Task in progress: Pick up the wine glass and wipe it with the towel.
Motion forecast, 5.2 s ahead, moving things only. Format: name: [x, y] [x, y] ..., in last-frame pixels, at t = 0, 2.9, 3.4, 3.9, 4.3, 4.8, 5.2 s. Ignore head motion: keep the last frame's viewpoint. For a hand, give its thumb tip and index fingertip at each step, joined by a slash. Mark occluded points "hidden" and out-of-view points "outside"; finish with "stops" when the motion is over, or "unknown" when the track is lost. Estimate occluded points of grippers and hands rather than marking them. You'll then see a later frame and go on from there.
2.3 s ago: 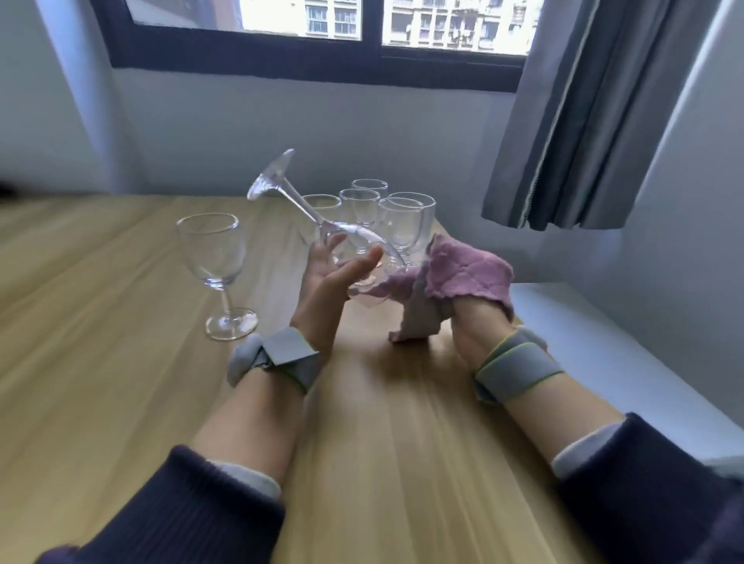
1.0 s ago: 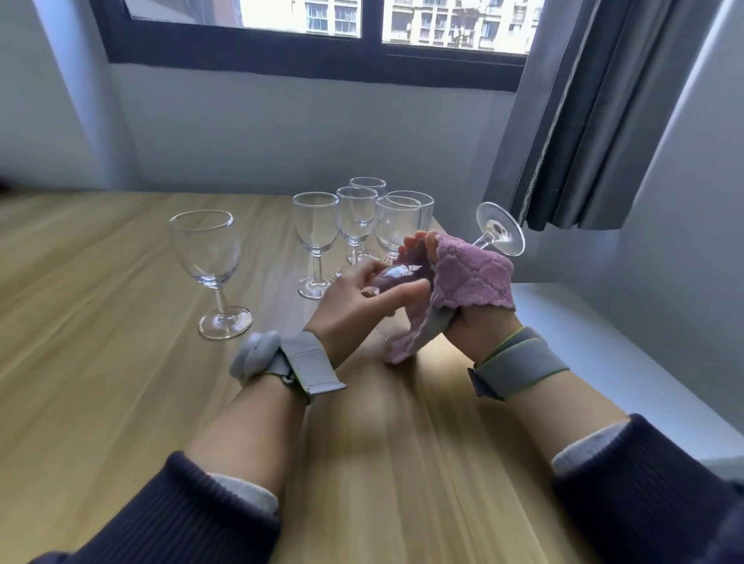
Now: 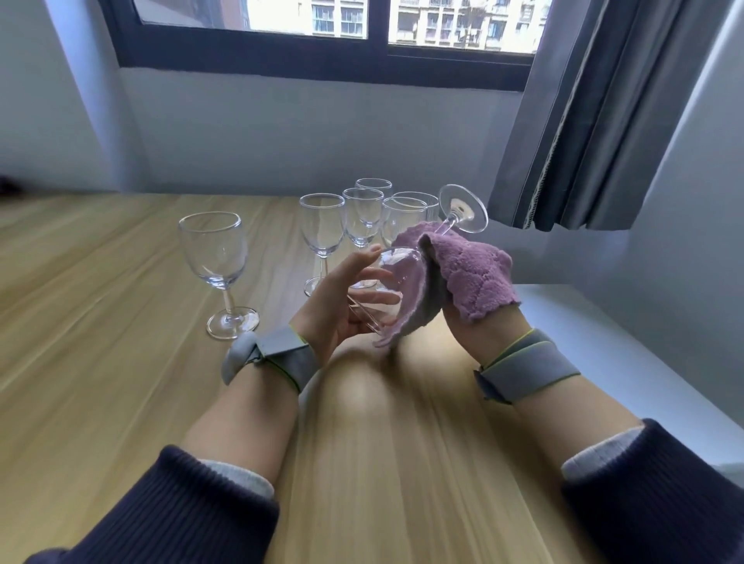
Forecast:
large clear wine glass: [407, 272] [422, 293] [427, 285] [431, 288] [433, 299] [442, 304] [444, 309]
pink and grey towel: [450, 277] hidden hidden [452, 291] [456, 296] [472, 297] [476, 294]
left hand: [385, 253]/[397, 281] [398, 256]/[424, 290] [402, 249]/[420, 274] [445, 279]/[407, 262] [421, 269]/[420, 279] [424, 278]/[418, 289] [441, 306]/[422, 278]

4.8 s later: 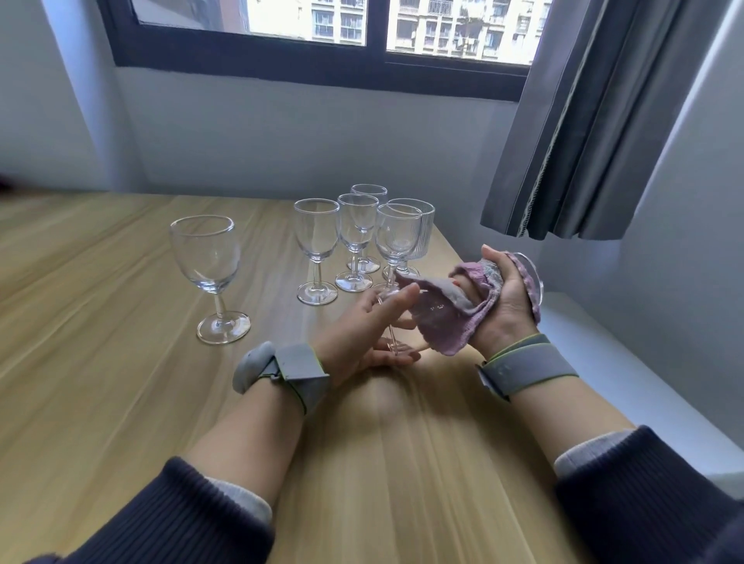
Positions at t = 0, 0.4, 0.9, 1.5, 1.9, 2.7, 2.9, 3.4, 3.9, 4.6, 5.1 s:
large clear wine glass: [435, 312] [437, 317] [412, 307] [421, 309] [420, 309] [419, 309] [419, 311] [420, 308] [423, 303] [418, 304] [425, 308]
pink and grey towel: [465, 305] [469, 303] [440, 301] [449, 304] [447, 303] [444, 302] [446, 301] [449, 298] [448, 295] [444, 295] [447, 304]
left hand: [417, 286]/[412, 297] [433, 314]/[415, 285] [387, 257]/[394, 289] [420, 326]/[396, 268] [400, 288]/[404, 293] [411, 325]/[404, 278] [410, 303]/[395, 274] [423, 327]/[403, 268] [406, 287]/[407, 276] [410, 280]/[403, 287] [422, 336]/[411, 271]
right hand: [475, 245]/[469, 270] [481, 249]/[473, 273] [461, 249]/[453, 267] [470, 251]/[463, 271] [467, 249]/[459, 270] [465, 250]/[458, 272] [466, 248]/[460, 270] [469, 250]/[463, 269] [466, 241]/[458, 262] [464, 242]/[453, 263] [464, 259]/[458, 275]

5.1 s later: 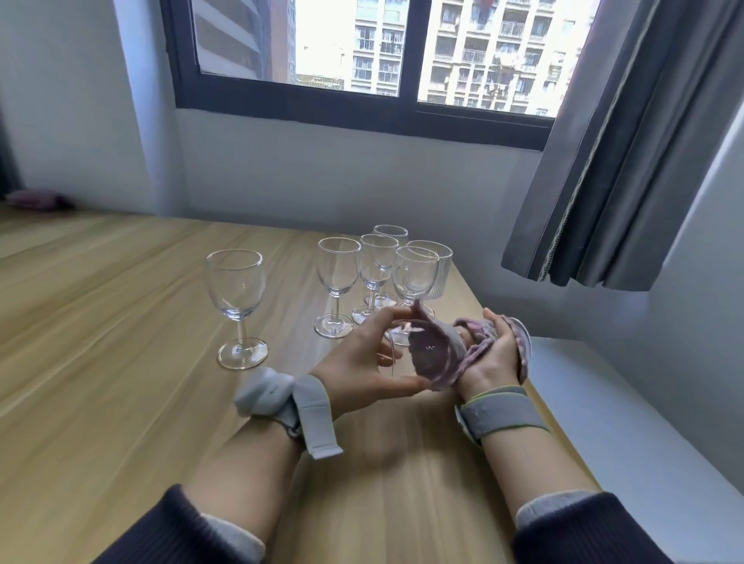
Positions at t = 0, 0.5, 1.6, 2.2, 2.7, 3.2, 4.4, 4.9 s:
large clear wine glass: [435, 351] [411, 325] [412, 324] [391, 314] [386, 323] [378, 320] [386, 324] [394, 325]
pink and grey towel: [458, 348] [431, 329] [440, 328] [479, 319] [474, 320] [431, 323] [446, 350] [455, 363]
left hand: [430, 380]/[423, 314] [410, 312]/[422, 319] [404, 311]/[407, 311] [363, 291]/[366, 297] [367, 299]/[368, 302] [362, 294]/[359, 300] [360, 291]/[366, 305] [381, 305]/[369, 296]
right hand: [477, 304]/[470, 320] [429, 286]/[399, 305] [430, 285]/[413, 300] [463, 268]/[458, 275] [482, 294]/[468, 294] [427, 307]/[409, 299] [447, 299]/[442, 291] [446, 315]/[441, 305]

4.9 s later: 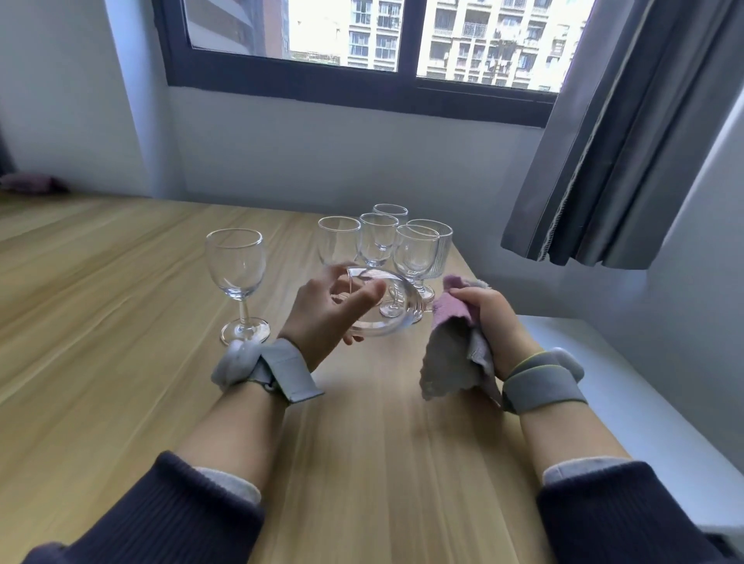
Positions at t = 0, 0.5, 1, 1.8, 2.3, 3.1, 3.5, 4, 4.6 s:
pink and grey towel: [456, 340] [443, 333] [441, 324] [452, 324] [453, 327] [459, 340] [451, 333] [450, 335] [447, 326]
left hand: [382, 281]/[370, 274] [381, 280]/[372, 275] [373, 272]/[368, 274] [363, 267]/[369, 279] [367, 268]/[371, 286] [389, 279]/[378, 275] [364, 264]/[368, 278] [368, 259]/[369, 275] [360, 267]/[368, 300]
right hand: [447, 293]/[441, 282] [463, 264]/[469, 264] [451, 275]/[436, 276] [440, 285]/[444, 259] [453, 282]/[441, 290] [451, 307]/[449, 307] [439, 290]/[447, 302] [448, 290]/[446, 304] [459, 280]/[456, 301]

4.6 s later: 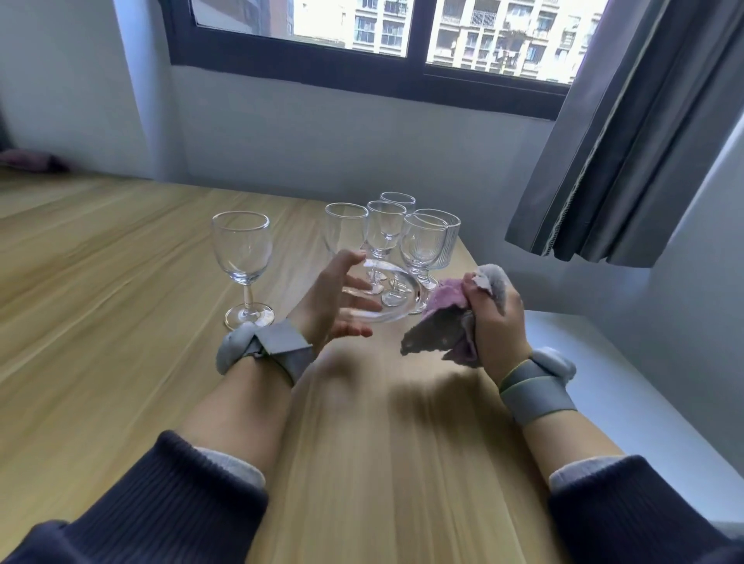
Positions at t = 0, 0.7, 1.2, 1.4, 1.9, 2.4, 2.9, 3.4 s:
large clear wine glass: [398, 291] [403, 285] [390, 265] [374, 251] [334, 255] [329, 267] [326, 267] [280, 248]
pink and grey towel: [453, 316] [454, 330] [443, 327] [423, 326] [427, 338] [411, 348] [400, 355] [384, 354]
left hand: [367, 254]/[375, 287] [385, 258]/[373, 251] [393, 243]/[343, 217] [368, 225]/[343, 221] [351, 221]/[329, 198] [364, 234]/[321, 202] [337, 309]/[322, 300] [293, 291]/[285, 284]
right hand: [469, 270]/[464, 291] [442, 286]/[447, 300] [454, 277]/[453, 315] [439, 279]/[437, 319] [443, 292]/[445, 319] [413, 315]/[424, 326] [401, 318]/[412, 329] [382, 317]/[391, 325]

